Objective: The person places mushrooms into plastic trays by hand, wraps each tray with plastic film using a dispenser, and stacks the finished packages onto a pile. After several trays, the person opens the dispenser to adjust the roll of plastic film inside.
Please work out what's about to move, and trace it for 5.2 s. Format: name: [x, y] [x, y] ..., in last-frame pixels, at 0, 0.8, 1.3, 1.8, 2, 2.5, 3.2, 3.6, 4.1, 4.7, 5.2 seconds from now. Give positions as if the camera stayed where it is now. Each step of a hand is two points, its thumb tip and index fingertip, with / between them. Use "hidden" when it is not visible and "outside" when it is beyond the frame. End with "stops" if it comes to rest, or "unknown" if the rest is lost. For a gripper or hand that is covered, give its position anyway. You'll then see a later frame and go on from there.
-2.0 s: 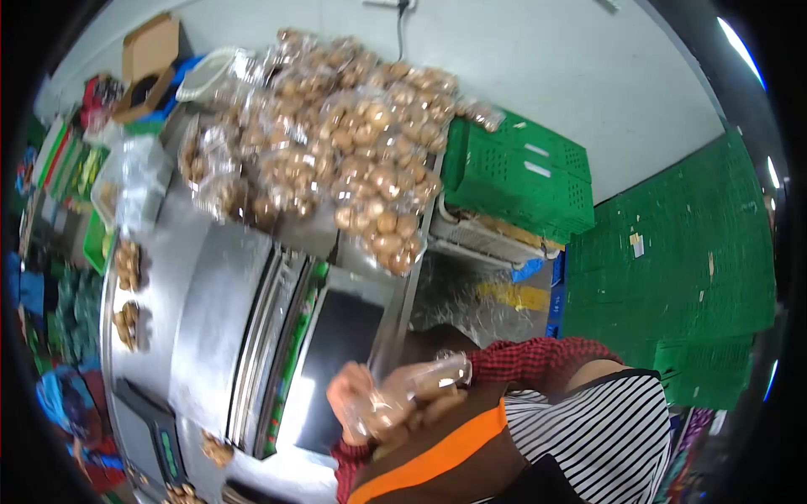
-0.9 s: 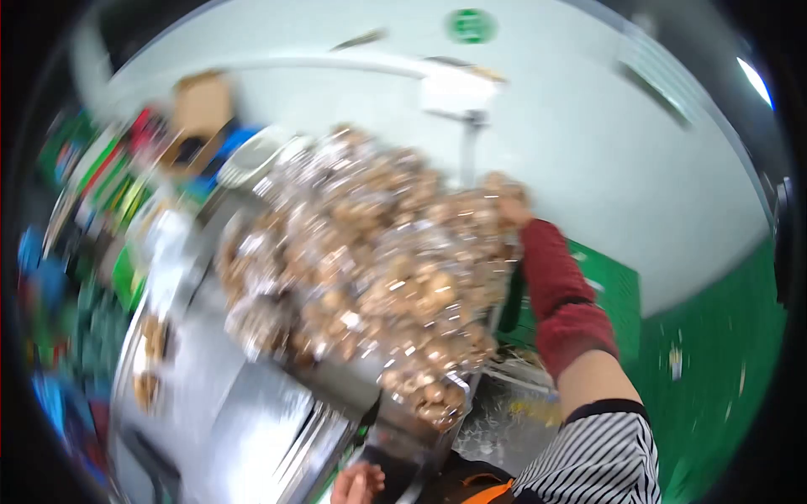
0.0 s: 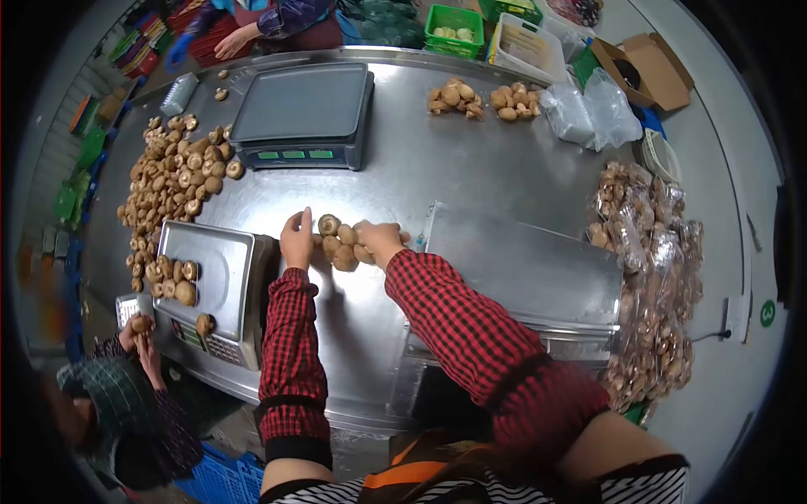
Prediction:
tray of mushrooms: [347, 242] [460, 230] [582, 297] [582, 297] [582, 297] [577, 298] [580, 302] [548, 396] [533, 416] [577, 481] [716, 366]
left hand: [308, 211]/[303, 214] [415, 188]/[429, 205] [533, 282]/[505, 263] [508, 342]/[494, 364] [548, 282]/[541, 325] [557, 321]/[558, 258] [542, 286]/[526, 291] [506, 380]/[486, 385] [528, 386]/[520, 389] [588, 434]/[581, 434] [616, 408]/[612, 412]
right hand: [354, 227]/[369, 231] [490, 195]/[494, 185] [620, 282]/[606, 268] [624, 344]/[623, 359] [687, 300]/[686, 315] [612, 255]/[597, 259] [614, 291]/[601, 292] [594, 394]/[584, 400] [557, 419]/[550, 418] [587, 484]/[585, 462] [714, 380]/[712, 374]

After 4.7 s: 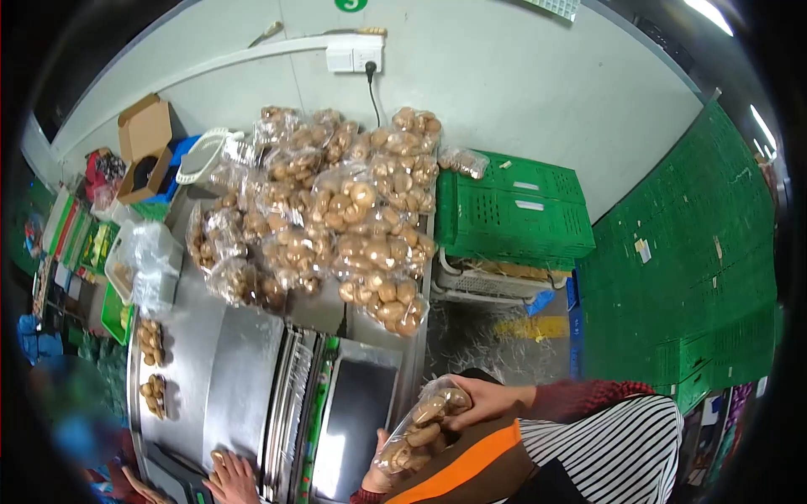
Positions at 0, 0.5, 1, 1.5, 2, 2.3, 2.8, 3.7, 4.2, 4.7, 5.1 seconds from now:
tray of mushrooms: [425, 426] [374, 108] hidden hidden hidden hidden hidden hidden hidden hidden hidden
tray of mushrooms: hidden hidden [214, 485] [220, 440] [241, 396] [241, 396] [241, 396] [237, 398] [324, 426] [396, 407] [427, 456]
left hand: [333, 441]/[352, 426] [343, 363]/[357, 357] [271, 472]/[263, 474] [203, 449]/[202, 446] [261, 470]/[263, 476] [269, 464]/[282, 473] [205, 421]/[196, 412] [227, 440]/[236, 446] [301, 466]/[315, 472] [355, 417]/[355, 422] [394, 465]/[419, 438]
right hand: [447, 402]/[424, 387] [399, 103]/[395, 102] [194, 403]/[194, 391] [217, 432]/[202, 410] [278, 344]/[294, 330] [286, 357]/[296, 360] [199, 326]/[204, 339] [231, 348]/[244, 355] [343, 383]/[357, 386] [411, 381]/[407, 382] [422, 416]/[408, 415]

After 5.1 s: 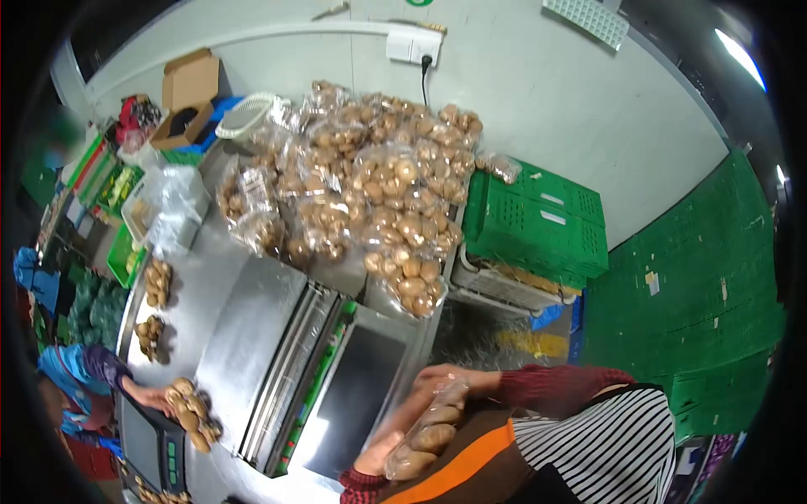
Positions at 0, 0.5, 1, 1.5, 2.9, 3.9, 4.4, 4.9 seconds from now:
tray of mushrooms: [429, 428] [393, 175] hidden hidden hidden hidden hidden hidden
tray of mushrooms: [192, 413] [192, 413] [192, 413] [201, 376] [236, 349] [235, 356] [241, 358] [340, 395]
left hand: [400, 427]/[427, 405] [336, 375]/[349, 370] [210, 424]/[184, 450] [221, 379]/[184, 384] [253, 426]/[268, 437] [248, 391]/[211, 378] [219, 401]/[231, 409] [306, 437]/[319, 444]
right hand: [428, 390]/[413, 389] [422, 162]/[413, 168] [192, 304]/[201, 305] [194, 370]/[184, 356] [298, 307]/[309, 314] [230, 306]/[257, 307] [249, 299]/[254, 308] [366, 351]/[376, 356]

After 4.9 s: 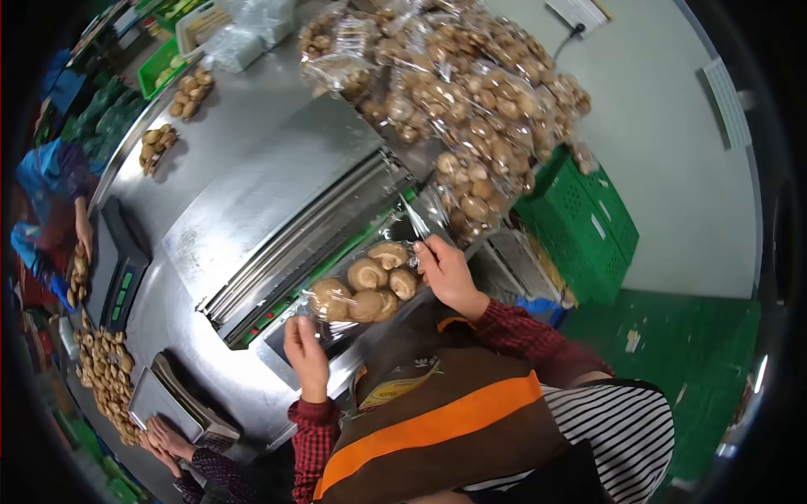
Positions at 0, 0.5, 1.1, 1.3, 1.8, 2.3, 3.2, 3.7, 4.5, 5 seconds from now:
tray of mushrooms: [363, 283] [414, 296] [414, 347] [423, 201] hidden hidden hidden hidden hidden hidden
tray of mushrooms: hidden hidden hidden hidden [98, 385] [98, 385] [219, 202] [263, 191] [263, 191] [266, 205]
left hand: [301, 317]/[311, 331] [364, 281]/[366, 290] [365, 311]/[431, 323] [371, 255]/[413, 257] [220, 235]/[227, 224] [212, 266]/[204, 263] [196, 222]/[203, 230] [242, 285]/[238, 298] [233, 206]/[219, 192] [228, 247]/[221, 222]
right hand: [417, 248]/[420, 259] [435, 272]/[425, 272] [458, 340]/[440, 301] [457, 184]/[448, 176] [331, 40]/[329, 48] [194, 150]/[199, 158] [250, 157]/[260, 160] [375, 177]/[398, 171] [283, 118]/[279, 133] [300, 157]/[312, 156]

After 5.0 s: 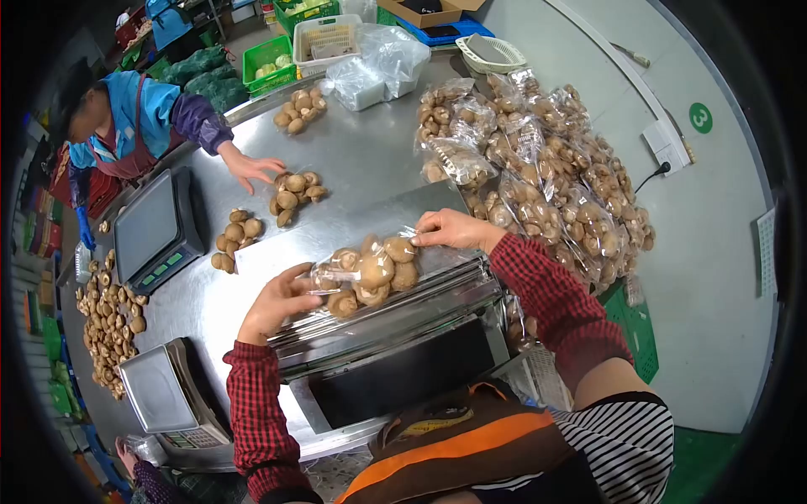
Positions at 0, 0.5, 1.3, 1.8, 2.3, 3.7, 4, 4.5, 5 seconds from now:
tray of mushrooms: [366, 273] [402, 337] [447, 417] [445, 414] hidden hidden hidden hidden hidden
tray of mushrooms: [296, 195] [296, 195] [296, 195] [296, 195] [296, 195] [296, 195] [296, 195] [296, 195] [383, 254]
left hand: [321, 301]/[314, 269] [338, 338]/[345, 352] [412, 385]/[421, 385] [436, 376]/[480, 390] [251, 236]/[266, 232] [322, 287]/[318, 278] [340, 328]/[330, 339] [299, 218]/[309, 201] [346, 288]/[330, 259]
right hand: [413, 242]/[419, 240] [466, 308]/[458, 319] [456, 418]/[459, 403] [484, 392]/[472, 369] [515, 145]/[525, 140] [456, 243]/[455, 236] [469, 280]/[484, 280] [424, 167]/[417, 172] [424, 227]/[434, 226]

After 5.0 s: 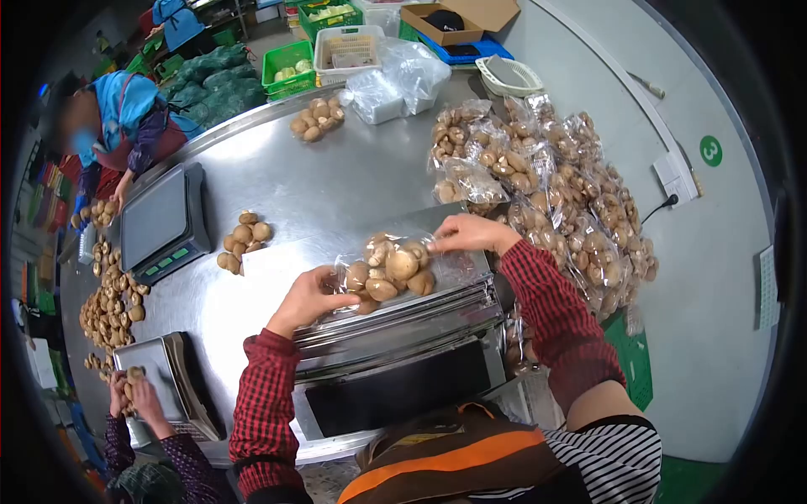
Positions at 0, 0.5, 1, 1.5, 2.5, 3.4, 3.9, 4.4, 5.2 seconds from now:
tray of mushrooms: [388, 270] [400, 307] [428, 397] [436, 461] hidden hidden hidden hidden hidden
tray of mushrooms: [243, 241] [243, 241] [243, 241] [243, 241] [243, 241] [321, 207] [392, 275] [392, 275] [386, 279]
left hand: [352, 301]/[338, 271] [348, 316]/[341, 337] [378, 384]/[370, 398] [466, 452]/[474, 436] [196, 274]/[204, 278] [283, 200]/[282, 199] [330, 312]/[313, 303] [294, 343]/[293, 372] [369, 323]/[340, 258]
right hand: [432, 248]/[442, 247] [467, 276]/[459, 287] [504, 388]/[503, 392] [456, 445]/[444, 437] [348, 155]/[349, 152] [346, 207]/[364, 185] [471, 287]/[479, 280] [509, 279]/[519, 297] [423, 233]/[434, 242]

